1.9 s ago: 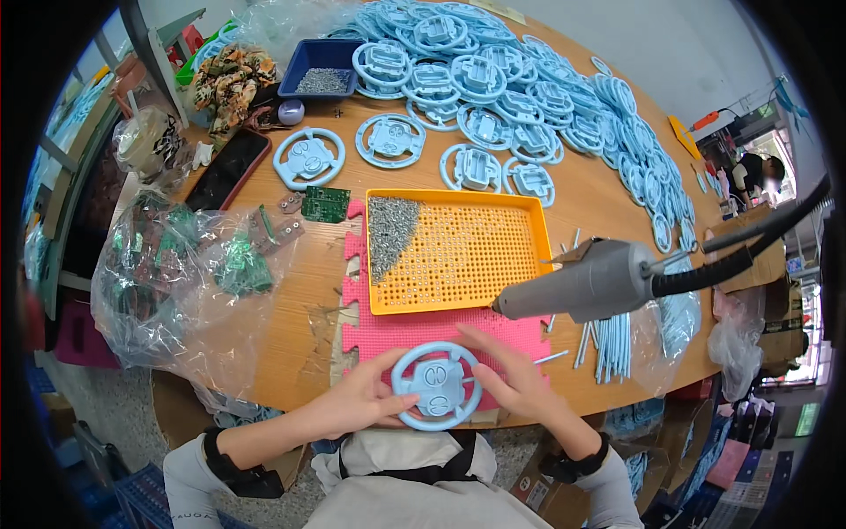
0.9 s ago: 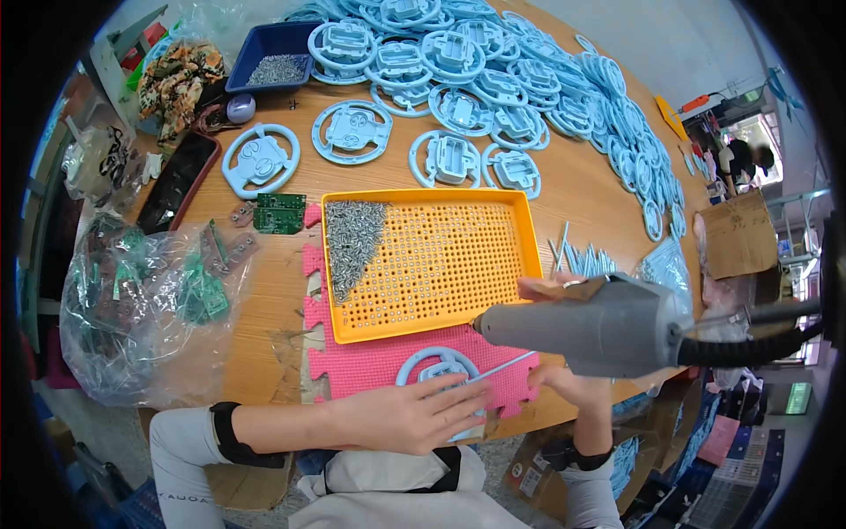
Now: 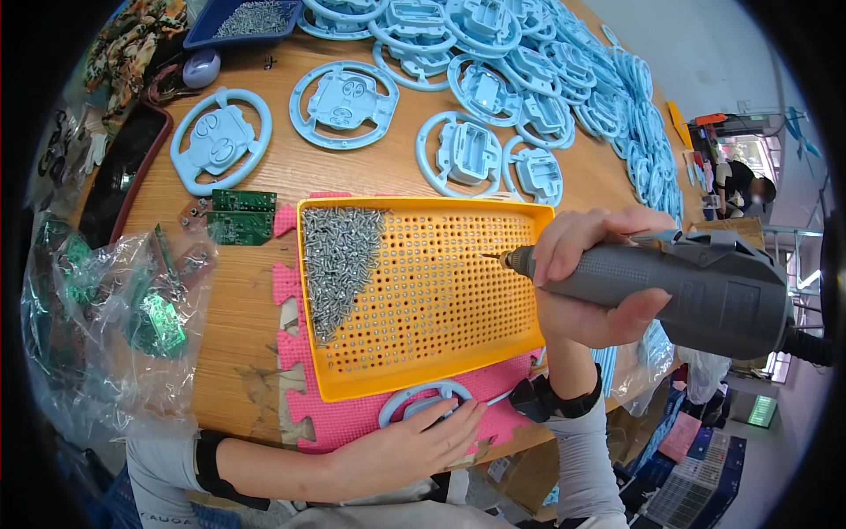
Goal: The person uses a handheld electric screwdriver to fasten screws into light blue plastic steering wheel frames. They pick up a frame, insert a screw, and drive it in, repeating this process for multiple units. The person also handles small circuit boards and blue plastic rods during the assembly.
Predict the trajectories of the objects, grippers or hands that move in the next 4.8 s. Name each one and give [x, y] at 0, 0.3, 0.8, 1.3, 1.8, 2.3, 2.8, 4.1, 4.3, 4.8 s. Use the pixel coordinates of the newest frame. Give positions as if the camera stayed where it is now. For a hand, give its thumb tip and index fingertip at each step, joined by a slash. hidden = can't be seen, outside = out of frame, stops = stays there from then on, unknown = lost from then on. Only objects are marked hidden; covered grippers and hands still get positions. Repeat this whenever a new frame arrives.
grey electric screwdriver: [661, 284] [652, 279] [662, 362] [590, 474] [581, 479] [604, 477] [658, 274] [569, 515] [560, 524] [579, 518]
left hand: [434, 454]/[474, 431] [435, 455]/[472, 430] [432, 457]/[465, 429] [432, 466]/[465, 440] [430, 464]/[459, 440] [433, 463]/[467, 437] [438, 455]/[469, 431] [433, 455]/[463, 431] [435, 454]/[464, 429] [439, 459]/[458, 437]
right hand: [668, 332]/[617, 212] [659, 305]/[602, 206] [713, 434]/[686, 315] [553, 487]/[566, 462] [529, 494]/[543, 470] [550, 505]/[554, 495] [693, 303]/[630, 200] outside/[551, 506] [516, 528]/[536, 512] [509, 523]/[516, 512]

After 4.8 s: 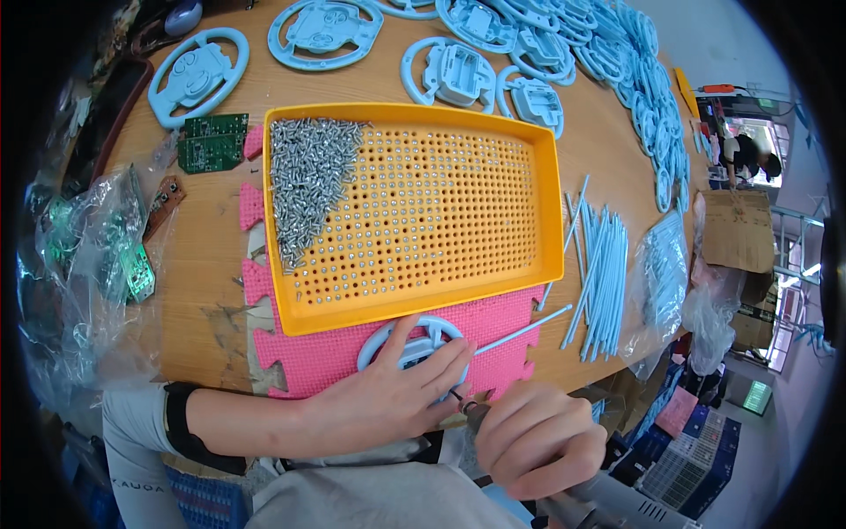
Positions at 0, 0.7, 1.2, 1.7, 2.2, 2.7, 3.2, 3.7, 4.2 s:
grey electric screwdriver: [595, 492] [693, 178] [671, 160] [591, 478] [550, 467] [511, 476] [540, 477] [669, 207] [647, 186]
left hand: [429, 416]/[451, 391] [422, 412]/[458, 388] [423, 414]/[458, 388] [433, 416]/[460, 393] [438, 410]/[451, 391] [437, 405]/[456, 383] [431, 410]/[449, 394] [432, 412]/[466, 383] [431, 413]/[464, 381]
right hand: [506, 495]/[514, 481] [726, 199]/[643, 93] [686, 159]/[601, 86] [584, 521]/[588, 457] outside/[503, 421] [459, 487]/[452, 427] outside/[440, 434] [737, 274]/[639, 119] [690, 228]/[580, 100]

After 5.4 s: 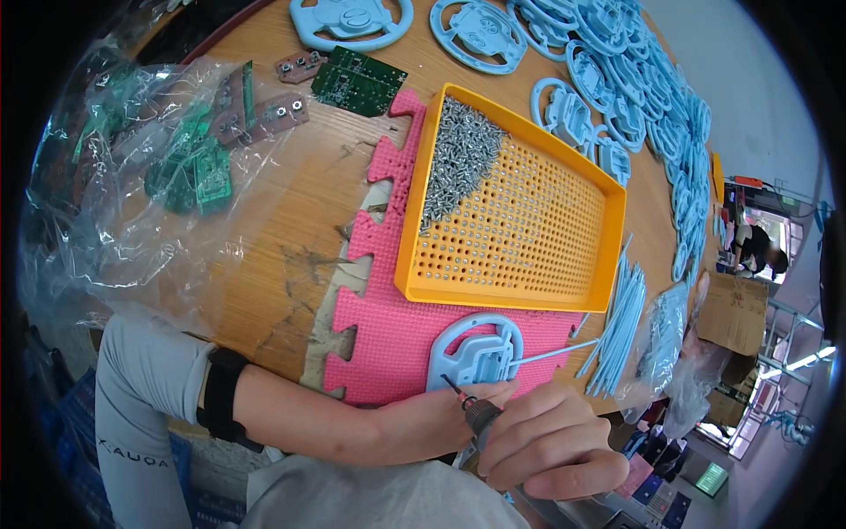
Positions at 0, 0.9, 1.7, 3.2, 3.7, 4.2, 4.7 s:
grey electric screwdriver: [555, 489] [703, 345] [697, 254] [516, 506] [543, 502] [708, 290] [701, 279]
light blue steering wheel with rod: [476, 360] [466, 348] [465, 353] [476, 341] [469, 346] [462, 354] [460, 355]
left hand: [462, 414]/[488, 393] [470, 405]/[507, 374] [465, 401]/[500, 379] [452, 403]/[505, 367] [458, 414]/[515, 365] [470, 412]/[509, 351] [467, 413]/[513, 354]
right hand: [539, 490]/[547, 481] [731, 409]/[731, 281] [728, 249]/[682, 176] [502, 525]/[519, 505] outside/[577, 525] [741, 303]/[714, 228] [726, 274]/[692, 213]

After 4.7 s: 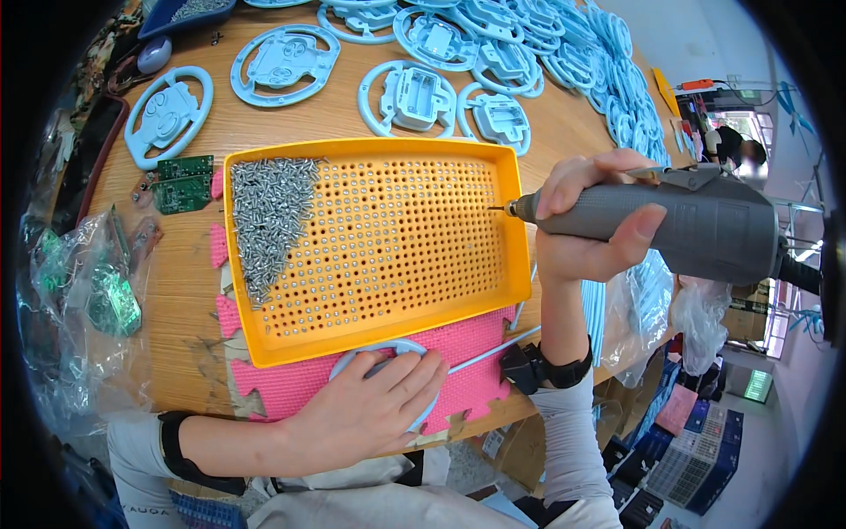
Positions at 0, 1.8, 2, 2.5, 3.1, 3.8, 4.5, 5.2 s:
grey electric screwdriver: [654, 220] [552, 491] [542, 513] outside [593, 417] [616, 397] stops
light blue steering wheel with rod: [385, 384] [389, 375] [388, 374] [306, 462] hidden hidden hidden hidden
light blue steering wheel frame: [494, 119] [494, 119] [494, 119] [494, 119] [494, 119] [486, 116] [564, 288] [411, 363]
small green and brown circuit board: [185, 167] [185, 167] [185, 167] [185, 167] [185, 167] [185, 167] [190, 185] [272, 393]
left hand: [413, 437]/[439, 371] [417, 427]/[439, 388] [417, 425]/[437, 387] [348, 497]/[368, 447] [367, 147]/[360, 110] [199, 117]/[210, 98] [193, 205]/[190, 179] [263, 408]/[269, 404]
right hand: [667, 218]/[596, 148] outside/[532, 444] outside/[508, 446] [589, 480]/[569, 357] [528, 383]/[500, 295] [469, 124]/[498, 101] [612, 250]/[566, 236] [440, 406]/[464, 344]

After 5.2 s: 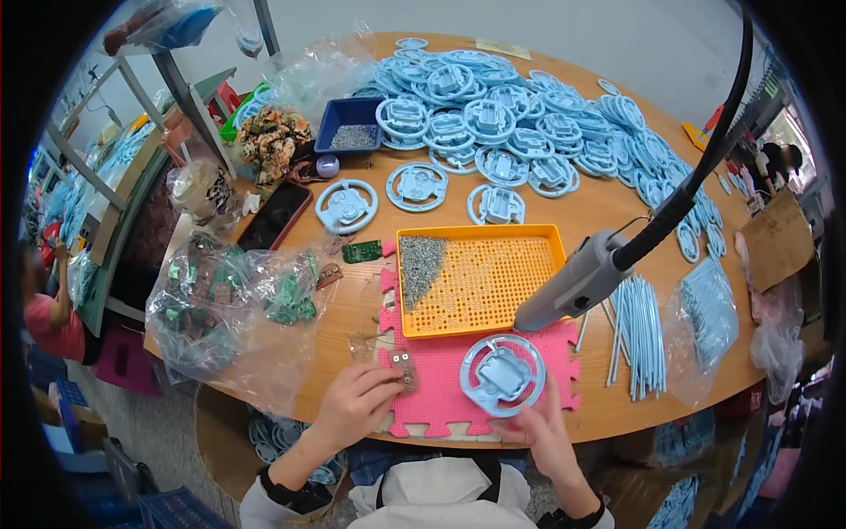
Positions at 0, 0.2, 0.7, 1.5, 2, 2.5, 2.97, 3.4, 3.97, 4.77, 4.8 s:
light blue steering wheel frame: [502, 374] [494, 393] [477, 390] [475, 389] [472, 388] [474, 389] [474, 390] [475, 387] [476, 388] [480, 377] [480, 377]
small green and brown circuit board: [403, 372] [407, 371] [433, 382] [481, 386] [481, 386] [480, 386] [474, 387] [472, 385] [474, 385] [477, 377] [477, 377]
thin light blue plastic rod: hidden hidden hidden hidden hidden hidden hidden [563, 391] [549, 385] [535, 374] [536, 373]
left hand: [389, 395]/[397, 386] [393, 395]/[394, 379] [415, 396]/[423, 382] [451, 400]/[470, 389] [466, 417]/[470, 389] [469, 417]/[467, 387] [471, 418]/[469, 389] [470, 417]/[473, 384] [475, 418]/[476, 386] [480, 409]/[480, 378] [479, 409]/[480, 379]
right hand: [522, 406]/[543, 368] [529, 414]/[538, 377] [505, 379]/[502, 362] [497, 378]/[495, 359] [496, 379]/[494, 360] [596, 266]/[605, 261] [652, 273]/[646, 258] [537, 394]/[531, 383] [525, 394]/[519, 383] [526, 383]/[525, 366] [527, 382]/[525, 365]

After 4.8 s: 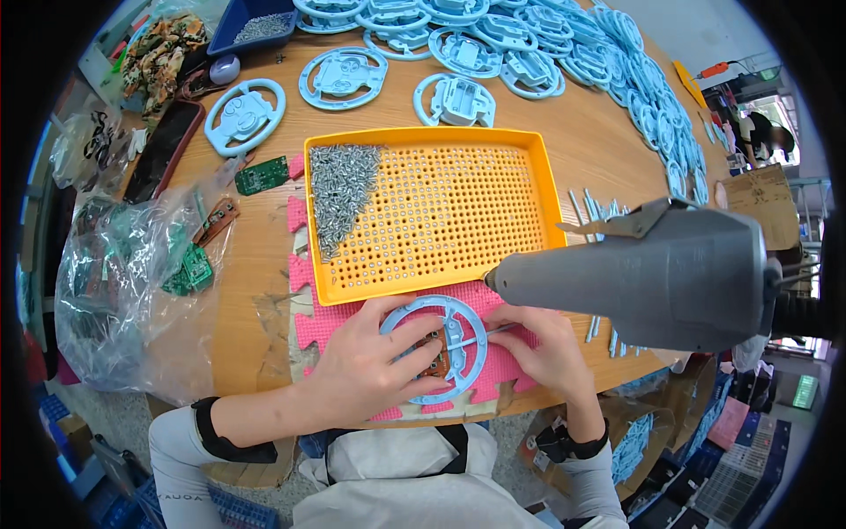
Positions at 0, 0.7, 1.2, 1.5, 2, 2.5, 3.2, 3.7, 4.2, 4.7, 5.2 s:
grey electric screwdriver: [641, 279] [641, 279] [641, 279] [641, 279] [677, 327] [689, 182] [667, 167] [636, 432] [602, 443] [609, 434] [686, 185]
thin light blue plastic rod: [505, 329] [506, 341] [503, 343] [508, 340] [510, 331] [522, 328] [519, 328] [518, 327] [511, 326] [515, 328] [520, 331]
right hand: [493, 340]/[492, 319] [505, 347]/[504, 328] [504, 350]/[501, 334] [505, 353]/[517, 326] [645, 360]/[628, 220] [681, 147]/[621, 110] [637, 139]/[594, 107] [621, 413]/[611, 357] [522, 432]/[533, 395] [514, 437]/[521, 399] [680, 160]/[622, 112]

